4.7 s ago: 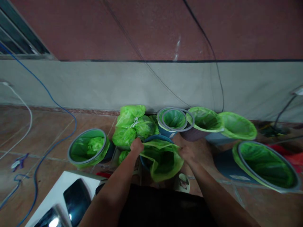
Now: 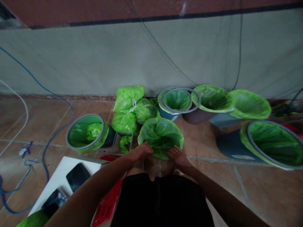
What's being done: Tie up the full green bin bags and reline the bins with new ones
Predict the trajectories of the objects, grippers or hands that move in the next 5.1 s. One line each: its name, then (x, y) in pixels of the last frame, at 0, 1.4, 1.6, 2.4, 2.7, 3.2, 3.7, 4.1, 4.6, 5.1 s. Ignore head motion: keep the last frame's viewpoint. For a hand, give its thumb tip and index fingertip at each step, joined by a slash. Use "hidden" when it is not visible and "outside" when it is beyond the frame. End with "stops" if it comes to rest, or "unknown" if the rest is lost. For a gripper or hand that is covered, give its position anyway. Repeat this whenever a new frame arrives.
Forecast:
green bin bag: (160, 137) (161, 140) (161, 139) (166, 141) (167, 141) (168, 143) (163, 138) stops
blue plastic bin: (160, 141) (161, 141) (161, 141) (166, 142) (167, 142) (168, 144) (163, 140) (163, 141) (164, 144) (163, 141)
right hand: (171, 158)/(166, 156) (179, 118)/(177, 121) (171, 122)/(169, 122) unknown

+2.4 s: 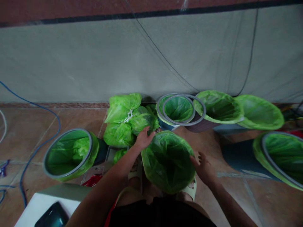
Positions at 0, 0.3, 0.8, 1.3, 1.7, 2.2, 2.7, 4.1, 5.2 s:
green bin bag: (168, 161) (169, 161) (171, 163) (165, 158) (165, 158) (165, 162) (165, 162) (165, 157) (163, 157)
blue plastic bin: (168, 163) (169, 162) (171, 165) (165, 160) (165, 160) (166, 163) (165, 163) (165, 159) (163, 159)
left hand: (154, 132)/(150, 128) (153, 129)/(154, 137) (157, 141)/(158, 137) (156, 133)/(151, 126) (159, 132)/(156, 129) (153, 140)/(153, 136) (144, 144)/(142, 141) (150, 136)/(150, 136) (149, 136)/(148, 136)

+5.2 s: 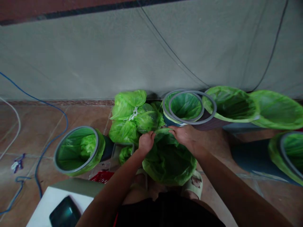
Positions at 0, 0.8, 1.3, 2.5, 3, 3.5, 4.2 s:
grey bin rim ring: (193, 107) (193, 107) (193, 107) (193, 107) (193, 107) (185, 125) (172, 155)
left hand: (154, 134)/(153, 134) (151, 127)/(149, 125) (167, 131)/(166, 132) (162, 132)/(161, 131) (154, 136)/(150, 125) (149, 158)/(145, 140) (148, 149)/(148, 149)
right hand: (170, 131)/(168, 129) (191, 140)/(195, 136) (179, 134)/(175, 133) (175, 133)/(173, 131) (199, 123)/(197, 128) unknown

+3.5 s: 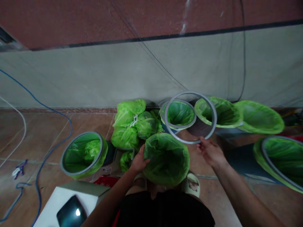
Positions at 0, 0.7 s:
grey bin rim ring: (180, 130) (170, 157)
left hand: (149, 161)/(145, 144) (148, 151)/(148, 151)

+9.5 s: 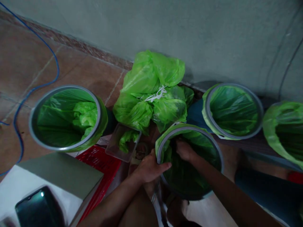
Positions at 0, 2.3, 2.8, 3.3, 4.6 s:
green bin bag: (190, 162) (193, 163) (194, 166) (196, 168) (192, 168)
blue plastic bin: (189, 165) (191, 167) (193, 168) (196, 169) (191, 169)
grey bin rim ring: (191, 163) (193, 165) (194, 166) (196, 168) (192, 168)
left hand: (170, 164)/(161, 154) (201, 187)/(202, 180) unknown
right hand: (178, 150)/(173, 147) (224, 165)/(227, 151) (218, 170)/(221, 156) (223, 166)/(218, 155) (222, 147)/(212, 145)

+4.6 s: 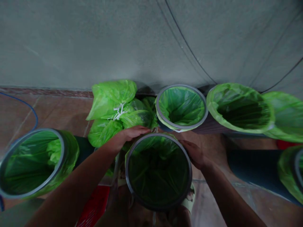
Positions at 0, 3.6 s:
left hand: (151, 133)/(151, 136) (141, 150)/(139, 146)

